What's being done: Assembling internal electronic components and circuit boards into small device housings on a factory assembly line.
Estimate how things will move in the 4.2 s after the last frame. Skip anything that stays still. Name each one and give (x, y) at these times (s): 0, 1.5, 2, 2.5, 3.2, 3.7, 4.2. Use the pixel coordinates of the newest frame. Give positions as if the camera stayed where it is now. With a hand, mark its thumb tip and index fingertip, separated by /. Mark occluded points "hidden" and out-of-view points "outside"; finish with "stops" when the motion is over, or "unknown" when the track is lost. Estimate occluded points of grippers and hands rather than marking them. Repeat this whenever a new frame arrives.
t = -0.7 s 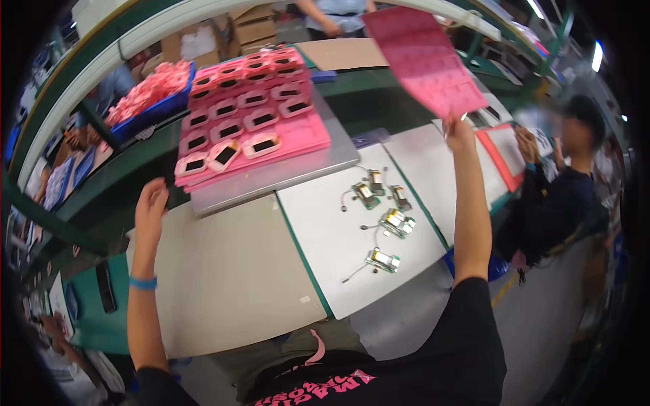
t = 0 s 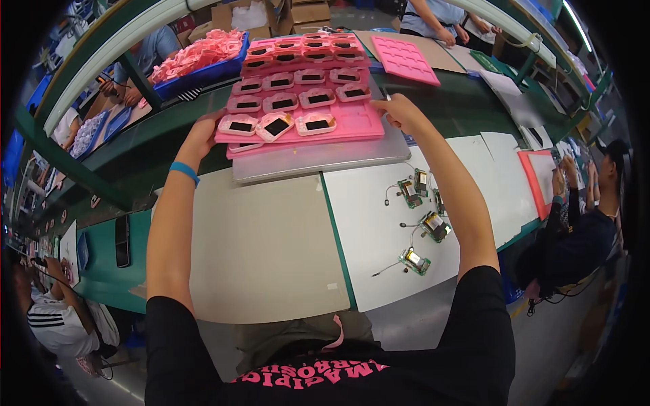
pink tray of device housings: (300, 107) (247, 258) (255, 255) stops
green circuit board with battery and wires: (414, 261) (414, 261) (417, 245) (364, 301) (260, 285) (259, 287) (256, 297)
metal tweezers: hidden hidden hidden (391, 283) (319, 293) (295, 306) (302, 308)
left hand: (222, 110)/(231, 113) (175, 238)/(183, 229) (181, 309)/(182, 292) (363, 309)/(369, 294) (276, 284)/(275, 294) (270, 293)/(264, 288) (264, 300)/(261, 294)
right hand: (373, 103)/(378, 113) (338, 261)/(337, 256) (417, 246)/(423, 240) (374, 297)/(372, 288) (323, 303)/(309, 301) (299, 319)/(291, 320) (303, 317)/(293, 316)

